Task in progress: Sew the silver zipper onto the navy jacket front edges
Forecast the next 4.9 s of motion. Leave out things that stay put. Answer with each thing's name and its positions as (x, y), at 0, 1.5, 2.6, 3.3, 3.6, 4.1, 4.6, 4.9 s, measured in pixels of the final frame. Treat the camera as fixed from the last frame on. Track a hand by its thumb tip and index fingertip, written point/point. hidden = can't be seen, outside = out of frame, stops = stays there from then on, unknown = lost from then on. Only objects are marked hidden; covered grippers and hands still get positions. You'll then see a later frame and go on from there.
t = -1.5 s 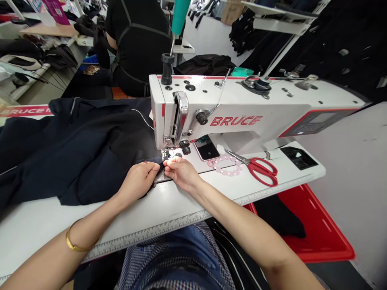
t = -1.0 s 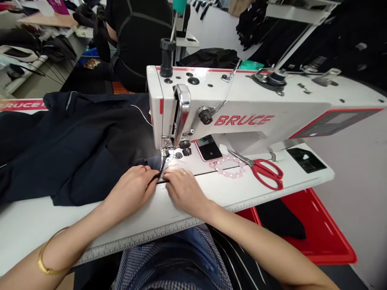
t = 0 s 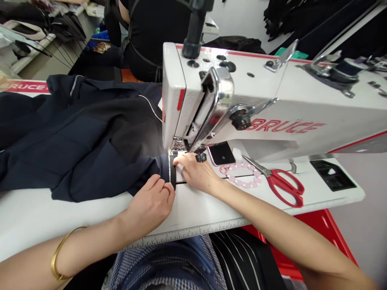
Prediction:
navy and black jacket with silver zipper: (88, 135) (75, 139) (88, 135) (97, 133) (93, 131) (94, 132) (80, 131) (63, 137)
left hand: (164, 192)/(171, 186) (164, 192)/(169, 188) (164, 191)/(167, 182) (167, 196)/(171, 168) (163, 181)/(168, 161) (166, 180)/(168, 179) (163, 169)/(163, 169) (163, 167)/(164, 163)
right hand: (183, 165)/(174, 164) (181, 173)/(181, 176) (174, 188)/(171, 187) (177, 187)/(175, 190) (177, 179)/(174, 182) (176, 179)/(175, 182) (174, 168)/(173, 170) (174, 164)/(170, 160)

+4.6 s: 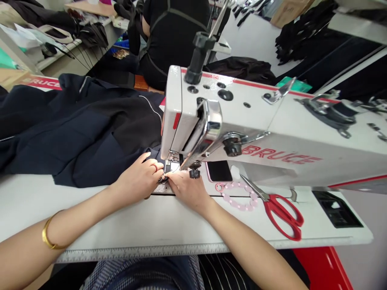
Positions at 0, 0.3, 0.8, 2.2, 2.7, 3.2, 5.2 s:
navy and black jacket with silver zipper: (85, 130) (67, 134) outside outside hidden hidden hidden
left hand: (158, 177)/(157, 177) (158, 176)/(160, 171) (63, 235)/(85, 229) (45, 282)/outside unknown
right hand: (169, 178)/(168, 180) (169, 174)/(166, 169) (158, 205)/(154, 194) outside unknown

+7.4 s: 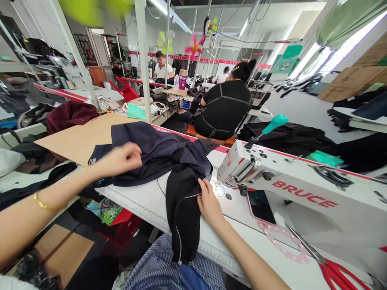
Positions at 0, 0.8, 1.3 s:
navy and black jacket with silver zipper: (163, 161) (141, 148) (161, 159)
left hand: (138, 160)/(137, 152) (138, 60)/(128, 62) (132, 156)/(130, 154)
right hand: (202, 195)/(197, 180) (167, 161)/(160, 152) (197, 104)/(187, 102)

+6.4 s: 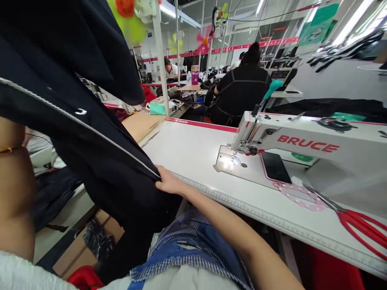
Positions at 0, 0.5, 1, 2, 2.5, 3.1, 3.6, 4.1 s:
navy and black jacket with silver zipper: (85, 137) (137, 141) (196, 162) (188, 157) (178, 155) (177, 154) (173, 158) (185, 158)
right hand: (158, 183)/(151, 170) (211, 192)/(205, 190) unknown

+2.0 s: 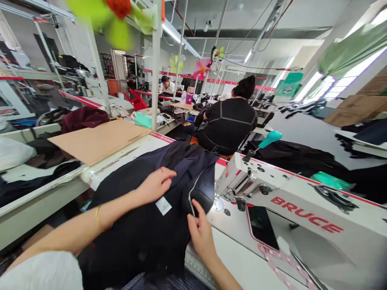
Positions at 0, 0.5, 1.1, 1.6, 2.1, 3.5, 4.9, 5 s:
navy and black jacket with silver zipper: (160, 197) (145, 198) (148, 189) (138, 197) (157, 195) (155, 192) (162, 196) (161, 194)
left hand: (170, 184)/(176, 177) (134, 234)/(141, 228) (86, 203)/(90, 204) (82, 188)/(80, 190) (134, 265)/(136, 265) (134, 259)/(139, 269) unknown
right hand: (188, 216)/(190, 202) (168, 194)/(165, 188) (141, 215)/(134, 218) (148, 241)/(150, 247) (155, 260)/(158, 267) (142, 262)/(146, 261) (153, 271)/(153, 271) (156, 265)/(153, 270)

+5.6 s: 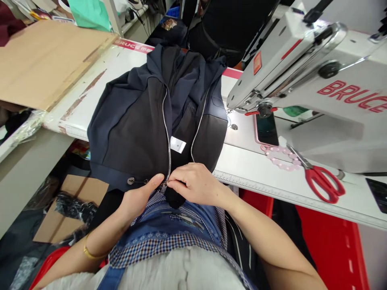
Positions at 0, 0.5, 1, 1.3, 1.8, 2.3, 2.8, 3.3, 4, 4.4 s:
navy and black jacket with silver zipper: (160, 121) (163, 124) (159, 123) (159, 125) (159, 128) (161, 125) (166, 130) (172, 133) (166, 120) (163, 122)
left hand: (160, 175)/(158, 173) (161, 191)/(162, 190) (152, 191)/(153, 204) (155, 192)/(154, 207) (147, 191)/(149, 200) unknown
right hand: (169, 181)/(172, 186) (169, 185)/(170, 190) (169, 195)/(160, 197) (169, 163)/(166, 167) (197, 82)/(193, 84) (199, 189)/(199, 181) (207, 178)/(201, 172) (227, 187)/(232, 182) (199, 133)/(201, 120) unknown

